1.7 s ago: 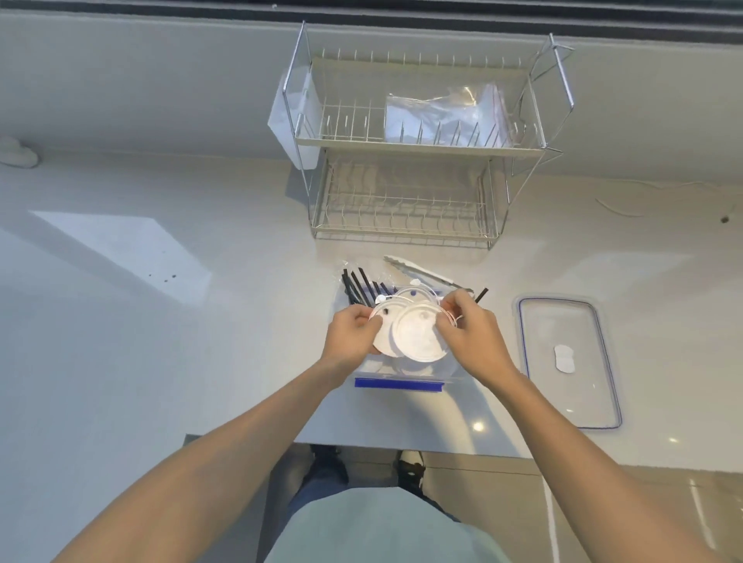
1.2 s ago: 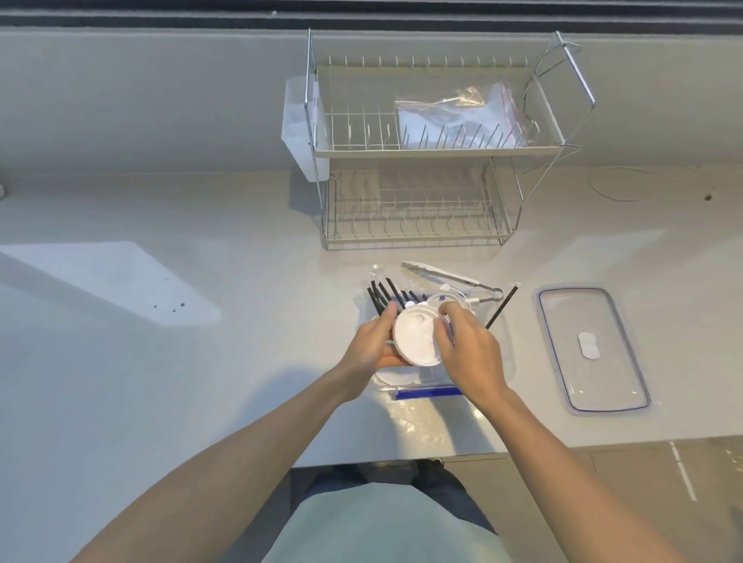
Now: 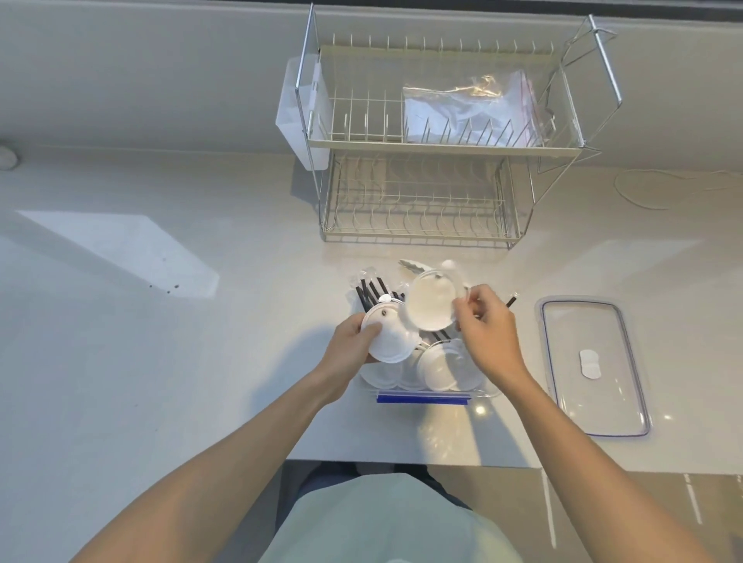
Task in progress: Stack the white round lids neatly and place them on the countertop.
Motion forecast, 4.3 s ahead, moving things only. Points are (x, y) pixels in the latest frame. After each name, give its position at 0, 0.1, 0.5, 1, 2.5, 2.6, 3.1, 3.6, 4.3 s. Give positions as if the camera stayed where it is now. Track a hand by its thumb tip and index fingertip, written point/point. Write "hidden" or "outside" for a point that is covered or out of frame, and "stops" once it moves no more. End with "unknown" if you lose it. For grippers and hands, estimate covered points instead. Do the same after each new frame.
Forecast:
white round lid stack: (389, 332) (398, 333) (405, 342) (394, 337) (399, 341) (394, 337) (316, 308) (298, 355) (299, 356)
white round lid: (433, 301) (414, 321) (405, 343) hidden hidden hidden hidden hidden hidden
left hand: (377, 325)/(387, 321) (385, 314)/(399, 317) (394, 314)/(409, 329) (384, 327)/(390, 327) (391, 330)/(397, 327) (385, 325)/(389, 323) (272, 294)/(307, 313) (286, 362)/(274, 348) (351, 337)/(356, 327)
right hand: (460, 299)/(466, 311) (442, 320)/(451, 331) (426, 336)/(437, 347) (447, 350)/(455, 337) (425, 330)/(433, 337) (440, 324)/(444, 336) (307, 340)/(319, 329) (305, 360)/(315, 371) (428, 339)/(431, 332)

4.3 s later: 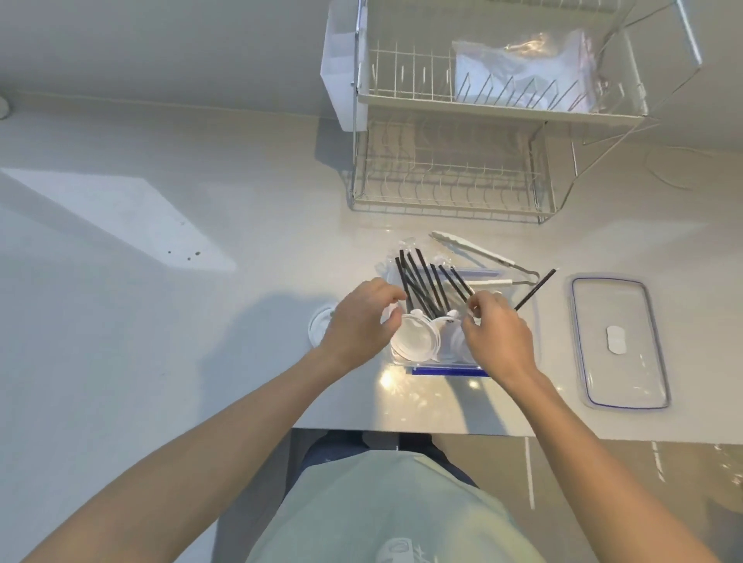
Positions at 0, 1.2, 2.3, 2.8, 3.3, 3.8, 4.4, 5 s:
white round lid stack: (416, 338) (429, 318) (461, 318) (400, 302) (424, 319) (463, 327) (452, 327) (427, 320)
white round lid: hidden hidden (465, 350) (454, 338) (459, 324) (463, 327) hidden hidden
white round lid: hidden hidden hidden hidden hidden hidden (500, 344) (479, 339)
left hand: (395, 308)/(399, 298) (424, 301)/(427, 298) (457, 310)/(463, 298) (393, 292)/(398, 279) (430, 293)/(440, 296) (455, 327)/(473, 306) (452, 325)/(454, 308) (423, 318)/(426, 299)
right hand: (470, 311)/(472, 305) (485, 333)/(486, 315) (478, 300)/(498, 317) (465, 329)/(468, 317) (480, 295)/(469, 286) (475, 301)/(482, 310) (492, 305)/(484, 312) (510, 342)/(505, 323)

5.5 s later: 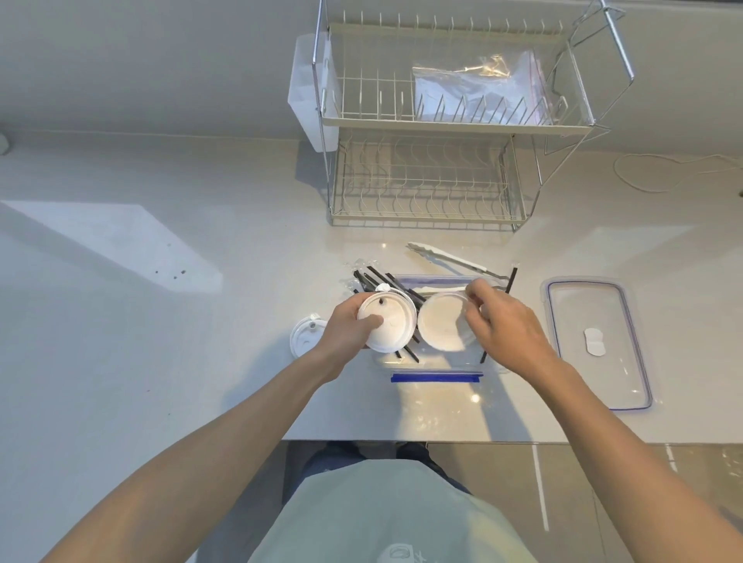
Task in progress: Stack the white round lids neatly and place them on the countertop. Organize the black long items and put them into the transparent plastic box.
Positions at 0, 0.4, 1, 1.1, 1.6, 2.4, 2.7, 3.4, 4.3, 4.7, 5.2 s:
white round lid stack: (387, 320) (383, 314) (344, 319) (345, 321) (356, 322) (310, 291) (303, 283) (317, 338) stops
white round lid: (447, 320) (386, 313) (339, 319) (341, 321) (352, 322) hidden hidden hidden hidden hidden hidden
bunch of black straws: (392, 288) (392, 288) (392, 288) (392, 288) (392, 288) (392, 288) (392, 288) (392, 288) (392, 288) (392, 288) (413, 290)
left hand: (379, 318)/(385, 299) (360, 290)/(376, 291) (313, 301)/(338, 301) (311, 303)/(338, 298) (327, 307)/(347, 302) (274, 278)/(293, 283) (266, 295)/(274, 295) (297, 341)/(296, 331) (301, 341)/(291, 334) (380, 314)/(369, 330) (416, 311)/(416, 310)
right hand: (469, 303)/(471, 302) (391, 291)/(406, 277) (360, 298)/(362, 301) (362, 308)/(362, 314) (366, 302)/(377, 319) (298, 309)/(310, 295) (304, 281)/(307, 272) (326, 337)/(339, 337) (317, 350)/(332, 330) (447, 311)/(445, 326) (427, 329)/(434, 301)

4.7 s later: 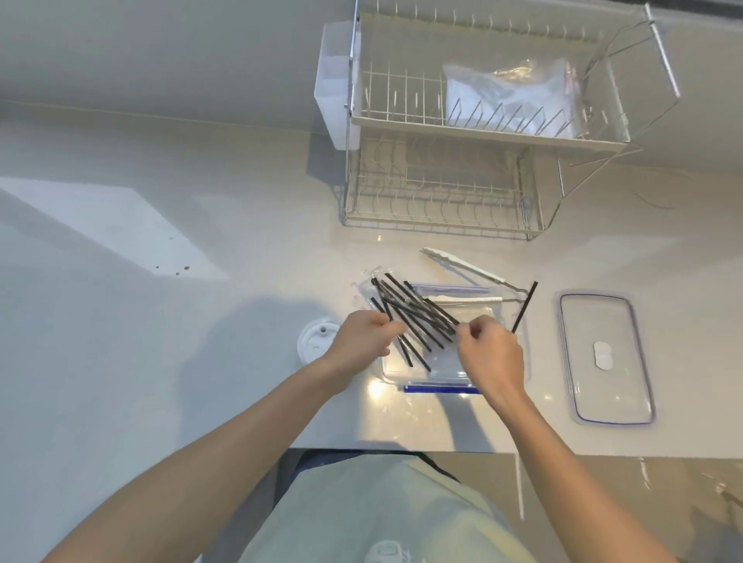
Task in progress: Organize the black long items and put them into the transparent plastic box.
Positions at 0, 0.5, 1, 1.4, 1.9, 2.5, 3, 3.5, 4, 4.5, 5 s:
bunch of black straws: (410, 316) (426, 313) (428, 313) (470, 305) (468, 315) (467, 325) (465, 291) (458, 322) (456, 354) (447, 361) (449, 363)
single black straw: (522, 311) (522, 311) (522, 311) (522, 311) (514, 327) (463, 317) hidden hidden hidden hidden hidden
left hand: (402, 325)/(389, 342) (435, 322)/(433, 320) (436, 312)/(434, 317) (481, 318)/(467, 309) (473, 313)/(469, 307) (477, 343)/(477, 327) (490, 284)/(484, 288) (420, 282)/(411, 276) (419, 345)/(418, 347) (412, 357)/(417, 340) (423, 357)/(413, 343)
right hand: (468, 324)/(464, 339) (443, 340)/(449, 310) (428, 345)/(430, 342) (447, 333)/(445, 323) (517, 307)/(533, 307) (474, 313)/(473, 318) (447, 330)/(448, 317) (486, 342)/(482, 341) (480, 359)/(478, 354) (485, 356)/(475, 351) (492, 310)/(499, 314)

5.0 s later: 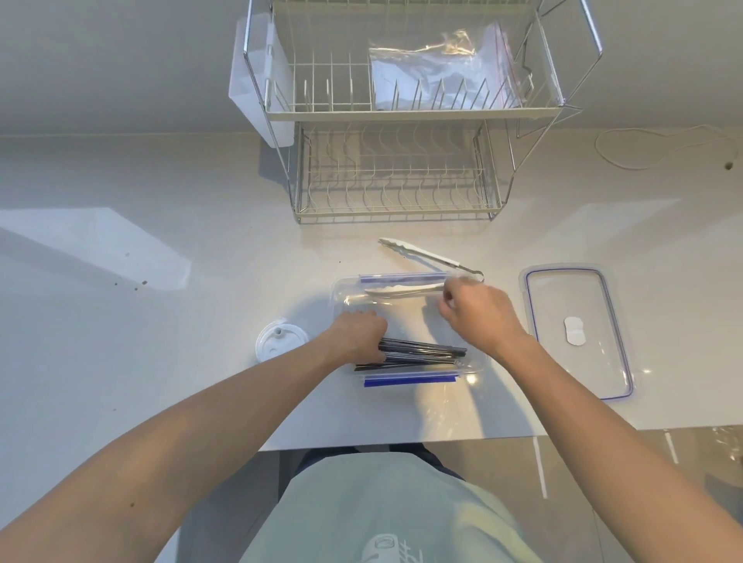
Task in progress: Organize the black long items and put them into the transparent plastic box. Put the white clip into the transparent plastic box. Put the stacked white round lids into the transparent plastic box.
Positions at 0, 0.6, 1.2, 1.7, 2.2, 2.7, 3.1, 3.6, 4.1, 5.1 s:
white round lid stack: (281, 345) (281, 345) (281, 345) (281, 345) (281, 345) (281, 345) (281, 345) (281, 345) (275, 360) (389, 309)
white tongs: (428, 272) (428, 265) (421, 311) (408, 317) (409, 324) (407, 324) (404, 324) (427, 326) stops
left hand: (383, 350)/(374, 336) (389, 297)/(392, 245) (380, 327)/(383, 295) (373, 325)/(372, 302) (378, 324)/(378, 302) (390, 356)/(382, 320) (381, 337)/(379, 317) (266, 346)/(244, 328) (256, 363)/(255, 377) (384, 322)/(379, 328)
right hand: (445, 296)/(453, 299) (456, 280)/(465, 258) (457, 328)/(466, 308) (439, 328)/(440, 312) (436, 336)/(435, 306) (423, 357)/(435, 318) (416, 341)/(431, 309) (291, 322)/(305, 333) (285, 363)/(297, 362) (401, 307)/(398, 297)

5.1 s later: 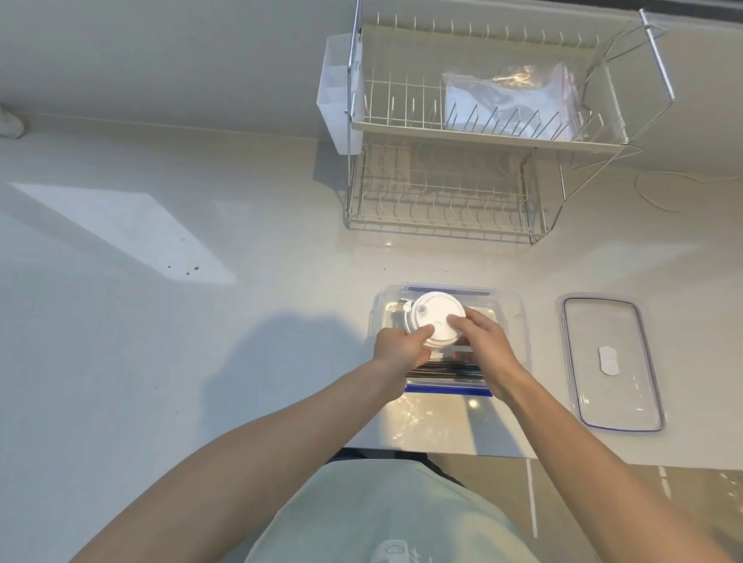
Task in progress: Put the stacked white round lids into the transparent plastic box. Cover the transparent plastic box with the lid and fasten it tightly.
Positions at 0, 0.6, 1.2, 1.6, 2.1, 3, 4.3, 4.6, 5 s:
white round lid stack: (437, 318) (414, 324) (416, 328) (413, 329) (414, 328) hidden (417, 330) stops
clear blue-rimmed box lid: (611, 362) (611, 362) (611, 362) (611, 362) (611, 362) (611, 362) (644, 308) (589, 266) (469, 308)
left hand: (432, 329)/(425, 335) (420, 335)/(407, 333) (425, 334)/(409, 336) (428, 336)/(416, 338) (406, 356)/(403, 352) (596, 366)/(605, 319) (605, 276)/(606, 248) (520, 239)/(510, 220) (411, 289)/(396, 295)
right hand: (450, 316)/(445, 307) (426, 322)/(430, 320) (426, 328)/(429, 322) (424, 331)/(428, 332) (430, 330)/(434, 330) (569, 401)/(609, 364) (725, 351)/(738, 337) (691, 298)/(714, 276) (539, 303)/(537, 315)

